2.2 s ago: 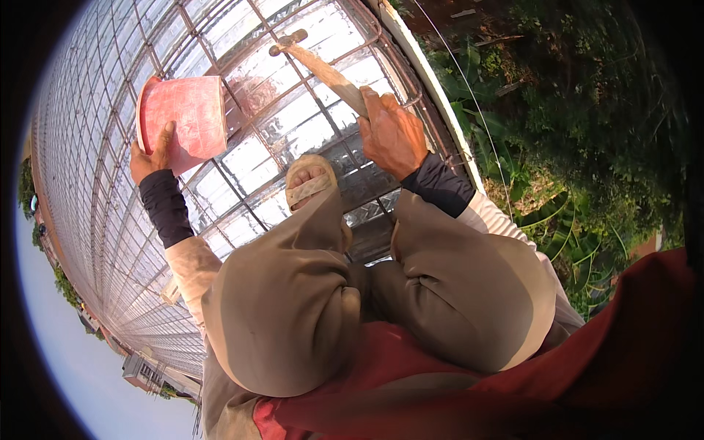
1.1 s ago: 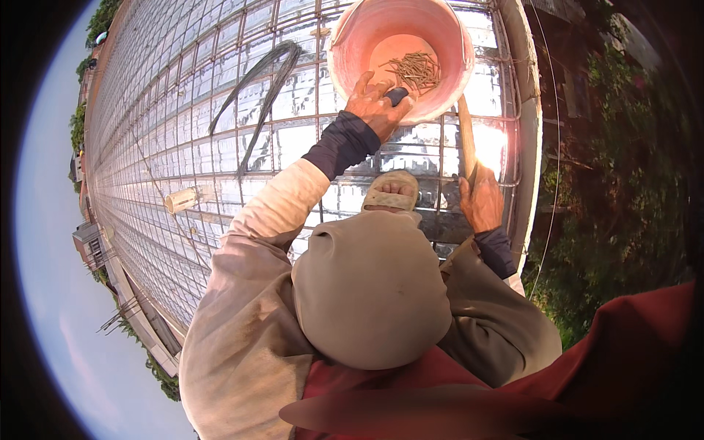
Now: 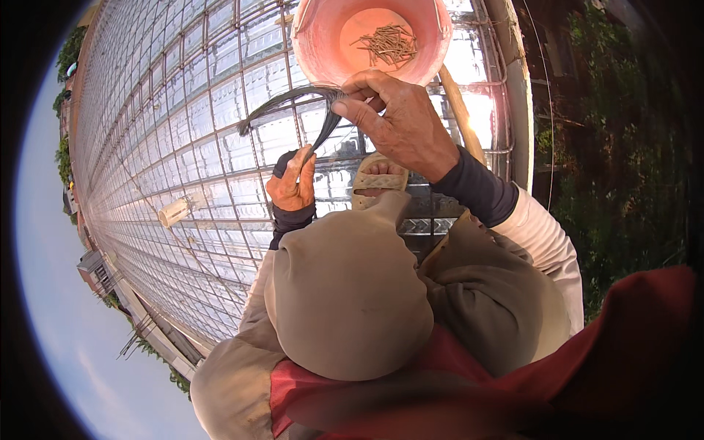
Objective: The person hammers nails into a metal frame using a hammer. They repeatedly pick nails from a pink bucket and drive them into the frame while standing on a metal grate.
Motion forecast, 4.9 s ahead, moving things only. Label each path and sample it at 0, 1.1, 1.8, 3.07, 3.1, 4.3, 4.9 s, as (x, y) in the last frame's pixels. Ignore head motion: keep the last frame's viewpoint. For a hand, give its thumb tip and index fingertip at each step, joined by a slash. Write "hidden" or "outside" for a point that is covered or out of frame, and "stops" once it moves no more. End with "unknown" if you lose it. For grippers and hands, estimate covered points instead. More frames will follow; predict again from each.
folded bundle of dark tie wire: (308, 101) (418, 121) stops
single strand of thin tie wire: hidden (581, 89) (524, 70) (496, 100) (496, 100) (486, 95) (496, 102)
left hand: (307, 159)/(303, 149) (561, 97)/(541, 67) (508, 52)/(499, 44) (515, 99)/(506, 103) (515, 97)/(507, 102) (513, 96)/(503, 99) (520, 101)/(512, 106)
right hand: (346, 108)/(356, 98) (595, 107)/(588, 104) (530, 95)/(519, 93) (492, 104)/(491, 112) (491, 103)/(491, 112) (495, 100)/(491, 104) (492, 107)/(490, 107)

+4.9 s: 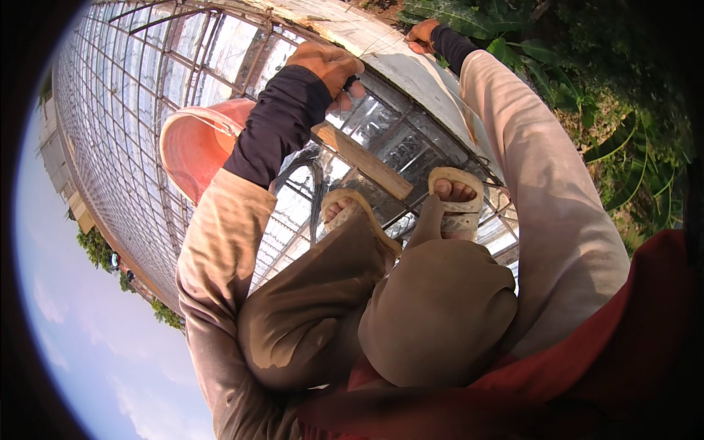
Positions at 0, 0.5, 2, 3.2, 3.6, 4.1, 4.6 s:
single strand of thin tie wire: (382, 46) (379, 48) (368, 50) (390, 53) (391, 49) (395, 41) (345, 62)
left hand: (354, 65)/(361, 71) (357, 67)/(360, 77) (336, 77)/(341, 82) (369, 78)/(370, 78) (369, 75)/(364, 74) (366, 71)/(360, 77) (309, 102)/(311, 103)
right hand: (402, 35)/(402, 36) (406, 36)/(410, 39) (391, 40)/(397, 46) (403, 35)/(408, 40) (404, 31)/(405, 34) (416, 19)/(419, 23) outside

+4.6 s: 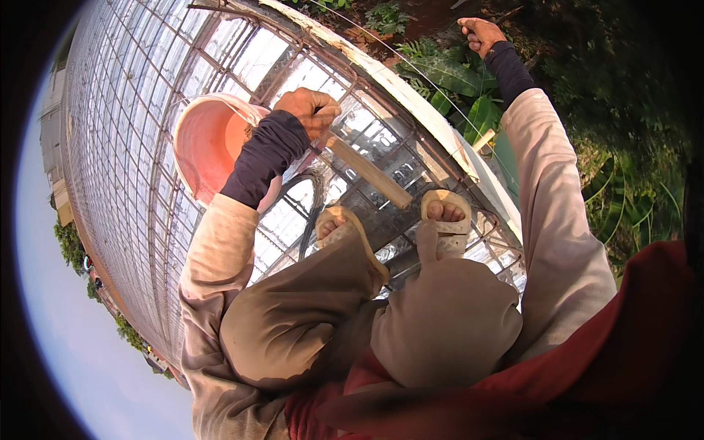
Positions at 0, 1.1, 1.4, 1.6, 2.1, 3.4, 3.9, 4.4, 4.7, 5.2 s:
wooden-handled hammer: (354, 161) (354, 161) (354, 161) (354, 161) (354, 161) (354, 161) (354, 161) (354, 161) (345, 166) (325, 187)
single strand of thin tie wire: (363, 88) (292, 103) (291, 102) (291, 100) (281, 102) (365, 149) (328, 181) (365, 140) (389, 150) (377, 143)
left hand: (332, 112)/(332, 114) (193, 117)/(202, 117) (187, 127)/(197, 127) (188, 126)/(199, 128) (188, 126)/(197, 128) (276, 151)/(308, 139) (285, 236)/(295, 228) (342, 187)/(343, 163) (373, 175)/(369, 161) (369, 139)/(366, 123)
right hand: (465, 20)/(461, 23) (409, 83)/(411, 83) (411, 87)/(411, 86) (407, 77)/(405, 77) (408, 76)/(409, 78) (431, 67)/(424, 62) (379, 152)/(347, 138) (414, 132)/(405, 124) (411, 144)/(401, 130) (395, 154)/(390, 142)

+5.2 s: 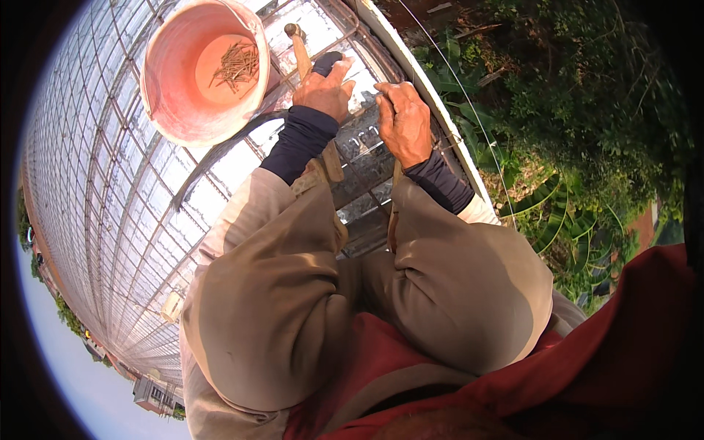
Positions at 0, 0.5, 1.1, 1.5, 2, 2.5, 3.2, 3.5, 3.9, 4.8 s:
single strand of thin tie wire: (364, 88) (374, 94) (361, 61) (368, 55) (364, 57) (359, 59) hidden hidden hidden (319, 90)
left hand: (354, 85)/(354, 69) (354, 96)/(349, 95) (334, 60)/(328, 50) (342, 58)/(334, 47) (345, 61)/(339, 43) (338, 61)/(338, 51) (343, 76)/(337, 67) (338, 82)/(333, 71) (314, 100)/(309, 91) (293, 142)/(295, 131)
right hand: (383, 100)/(381, 87) (403, 107)/(387, 91) (383, 70)/(384, 54) (382, 69)/(385, 57) (374, 75)/(377, 64) (367, 73)/(369, 62) (404, 71)/(398, 60) (403, 58)/(395, 50) (385, 24)/(378, 19) (330, 85)/(322, 96)

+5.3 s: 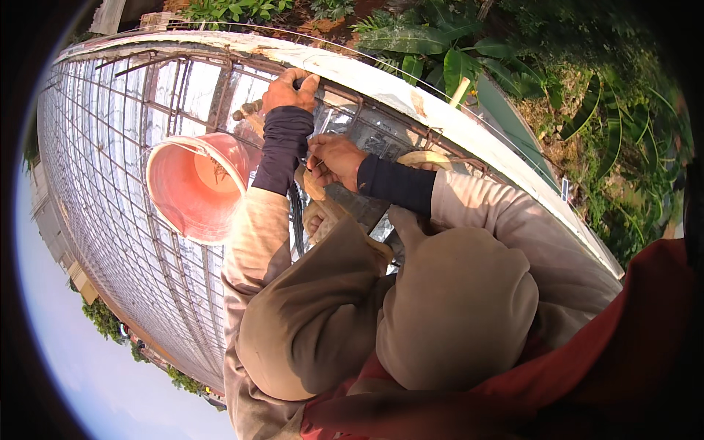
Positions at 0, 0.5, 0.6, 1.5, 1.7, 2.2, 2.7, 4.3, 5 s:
single strand of thin tie wire: (311, 119) (308, 112) (304, 110) (320, 108) (320, 104) (321, 106) (325, 106) (324, 124) (323, 113)
left hand: (315, 77)/(305, 76) (304, 67)/(299, 61) (302, 62)/(299, 51) (334, 65)/(337, 71) (311, 57)/(311, 62) (322, 79)/(318, 73) (326, 82)/(325, 79) (313, 123)/(311, 118) (317, 108)/(318, 107)
right hand: (316, 146)/(307, 152) (306, 145)/(297, 150) (306, 145)/(297, 149) (303, 146)/(296, 152) (304, 144)/(298, 151) (307, 158)/(307, 159) (305, 149)/(302, 158) (324, 168)/(327, 163) (321, 154)/(322, 152)

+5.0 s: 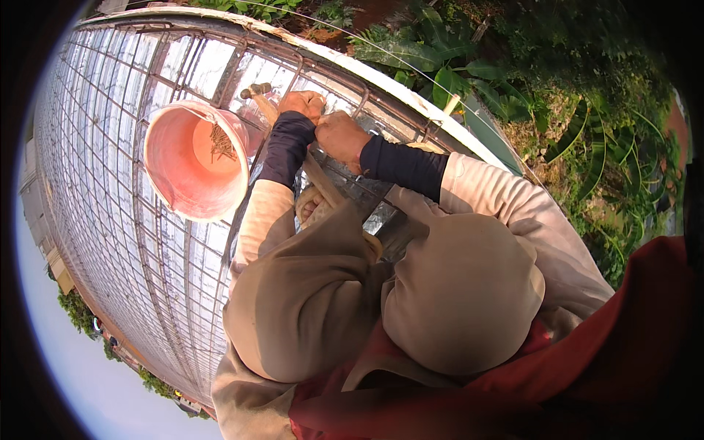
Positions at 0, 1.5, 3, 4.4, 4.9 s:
single strand of thin tie wire: (326, 106) (338, 77) (333, 87) (341, 98) (346, 92)
left hand: (320, 101)/(320, 100) (321, 77)/(318, 79) (327, 88)/(319, 68) (336, 104)/(335, 99) (336, 104)/(335, 99)
right hand: (320, 144)/(321, 142) (366, 84)/(364, 66) (335, 97)/(332, 85) (344, 91)/(347, 96) (341, 89)/(345, 97)

